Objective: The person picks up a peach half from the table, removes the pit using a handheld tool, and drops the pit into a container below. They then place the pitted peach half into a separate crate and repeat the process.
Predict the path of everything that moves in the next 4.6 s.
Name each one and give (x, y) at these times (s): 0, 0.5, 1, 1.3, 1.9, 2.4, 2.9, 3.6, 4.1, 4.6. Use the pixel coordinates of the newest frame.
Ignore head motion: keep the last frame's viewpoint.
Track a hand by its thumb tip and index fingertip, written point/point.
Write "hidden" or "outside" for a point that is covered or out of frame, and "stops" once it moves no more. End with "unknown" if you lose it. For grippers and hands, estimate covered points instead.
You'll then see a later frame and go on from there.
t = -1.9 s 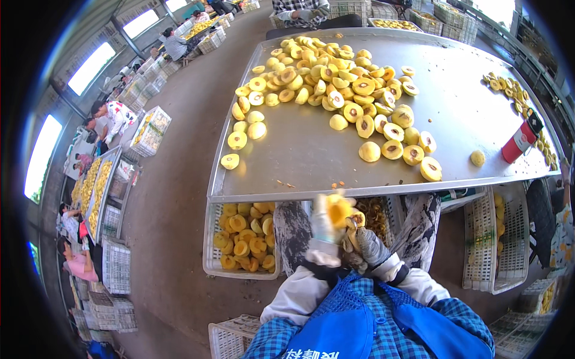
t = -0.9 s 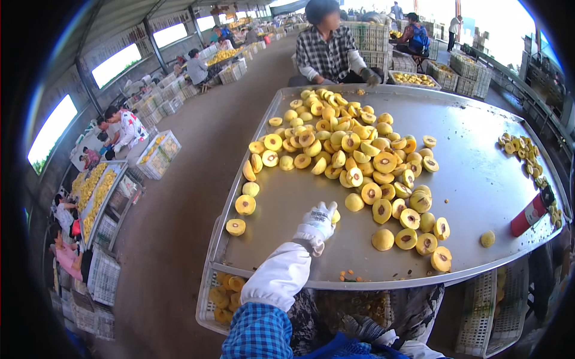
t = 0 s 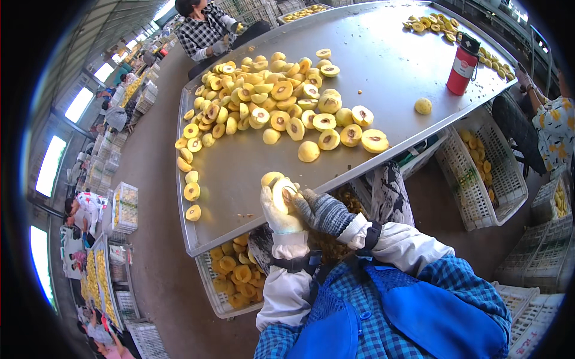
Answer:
pitting tool with wooden handle: (291, 197) (295, 203) (291, 206) (295, 210) (311, 215) (313, 218) (317, 229) (306, 209) (294, 209) (310, 227)
yellow peach half: (284, 196) (290, 199) (288, 203) (293, 205) (308, 210) (319, 208) (242, 248) hidden hidden hidden
yellow peach half: (271, 180) (271, 180) (271, 180) (271, 180) (271, 180) (271, 180) (271, 180) (264, 191) (287, 209) (305, 223)
left hand: (264, 186)/(281, 177) (269, 190)/(279, 183) (269, 197)/(276, 190) (272, 199)/(281, 192) (294, 193)/(304, 193) (299, 192)/(315, 194) (245, 237)/(244, 235) (241, 182)/(266, 173) (262, 198)/(286, 188) (310, 211)/(315, 211)
right hand: (295, 205)/(297, 194) (298, 205)/(299, 204) (295, 207)/(290, 207) (297, 210)/(294, 210) (317, 219)/(310, 222) (316, 215)/(318, 233) (321, 242)/(318, 242) (314, 213)/(316, 211) (297, 210)/(293, 205) (313, 225)/(319, 232)

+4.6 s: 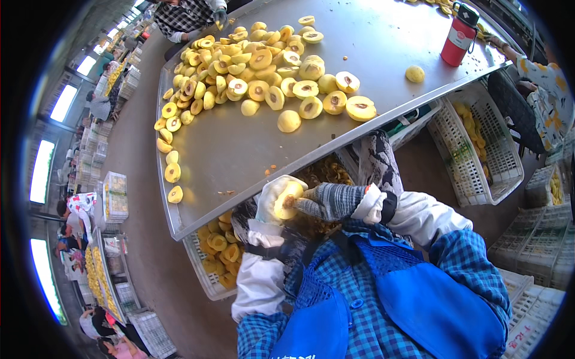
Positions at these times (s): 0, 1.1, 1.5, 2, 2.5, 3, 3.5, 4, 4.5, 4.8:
pitting tool with wooden handle: (294, 202) (292, 217) (303, 215) (296, 209) (291, 203) (269, 185) (276, 191) (302, 190) (309, 187) (304, 198)
yellow peach half: (287, 198) (287, 205) (246, 221) hidden hidden hidden hidden hidden hidden hidden
yellow peach half: (175, 195) (175, 195) (175, 195) (177, 198) (194, 193) (257, 183) (265, 185) (280, 176) (295, 185) (296, 194)
left hand: (293, 186)/(299, 185) (262, 188)/(290, 185) (221, 211)/(242, 205) (178, 197)/(164, 191) (189, 186)/(194, 180) (235, 176)/(251, 164) (244, 183)/(256, 170) (229, 183)/(261, 153) (240, 173)/(279, 168) (273, 167)/(293, 173)
right hand: (296, 200)/(304, 208) (306, 233)/(294, 223) (303, 210)/(305, 221) (309, 214)/(313, 211) (288, 206)/(293, 205) (273, 189)/(280, 185) (276, 191)/(285, 191) (301, 180)/(293, 190) (312, 196)/(309, 193) (303, 200)/(309, 194)

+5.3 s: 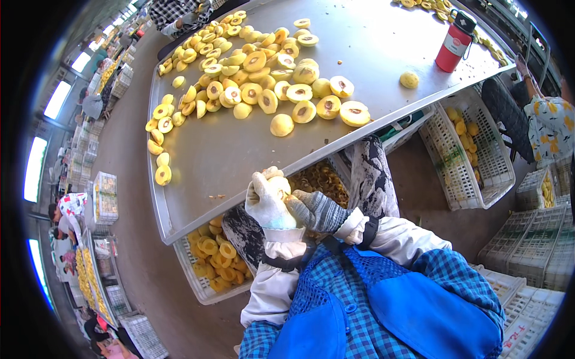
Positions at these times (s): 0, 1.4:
right hand: (293, 214)/(285, 202) (287, 201)/(282, 212)

